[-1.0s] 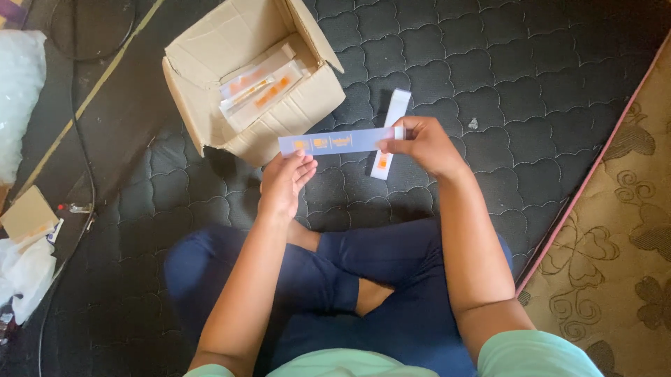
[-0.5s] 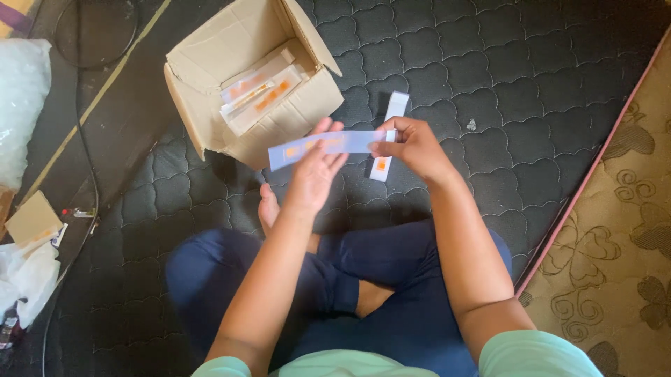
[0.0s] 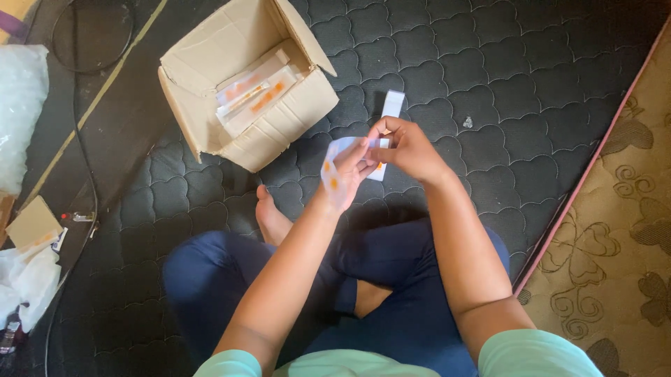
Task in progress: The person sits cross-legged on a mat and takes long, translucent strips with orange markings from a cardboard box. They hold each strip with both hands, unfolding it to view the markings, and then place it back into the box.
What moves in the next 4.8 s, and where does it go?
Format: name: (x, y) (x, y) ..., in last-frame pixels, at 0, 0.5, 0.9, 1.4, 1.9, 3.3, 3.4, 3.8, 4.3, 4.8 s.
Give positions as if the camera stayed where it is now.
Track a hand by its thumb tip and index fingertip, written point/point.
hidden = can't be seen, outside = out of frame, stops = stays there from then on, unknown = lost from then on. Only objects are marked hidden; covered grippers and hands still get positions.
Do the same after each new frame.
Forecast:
translucent plastic strip with orange markings: (337, 150) (321, 155) (325, 154) (328, 151) (338, 144) (378, 155) (380, 154) (374, 152) (373, 146) (346, 144)
left hand: (368, 137)/(378, 138) (353, 140)/(361, 136) (338, 141)/(349, 134) (321, 142)/(331, 133) (288, 141)/(304, 131) (309, 149)/(318, 134) (315, 150)/(322, 135) (311, 151)/(320, 135) (301, 150)/(314, 135) (280, 151)/(289, 134)
right hand: (366, 156)/(365, 141) (365, 159)/(363, 141) (366, 158)/(365, 140) (370, 153)/(372, 138) (378, 140)/(383, 128) (325, 159)/(325, 142) (326, 160)/(326, 142) (329, 156)/(328, 143) (338, 151)/(335, 140) (357, 133)/(349, 126)

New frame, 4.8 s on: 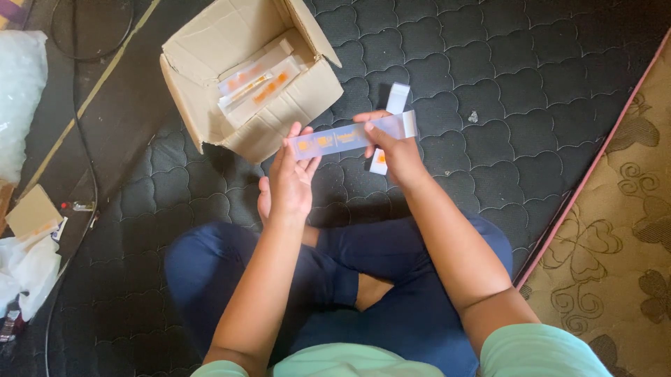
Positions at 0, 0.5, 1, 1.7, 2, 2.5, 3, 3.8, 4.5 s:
translucent plastic strip with orange markings: (351, 136) (330, 139) (359, 133) (409, 123) (410, 123) (403, 125) (390, 136) (366, 159) (361, 159)
left hand: (285, 142)/(294, 125) (264, 142)/(274, 128) (302, 138)/(303, 133) (382, 169)/(380, 170) (383, 170)/(383, 173) (378, 174)/(377, 175) (375, 183)/(377, 175) (373, 133)/(386, 139) (364, 177)/(375, 178)
right hand: (363, 124)/(355, 117) (368, 125)/(362, 116) (400, 127)/(399, 122) (434, 79)/(435, 80) (434, 77)/(435, 77) (427, 77)/(428, 78) (400, 86)/(402, 85) (367, 112)/(374, 105) (362, 116)/(371, 108)

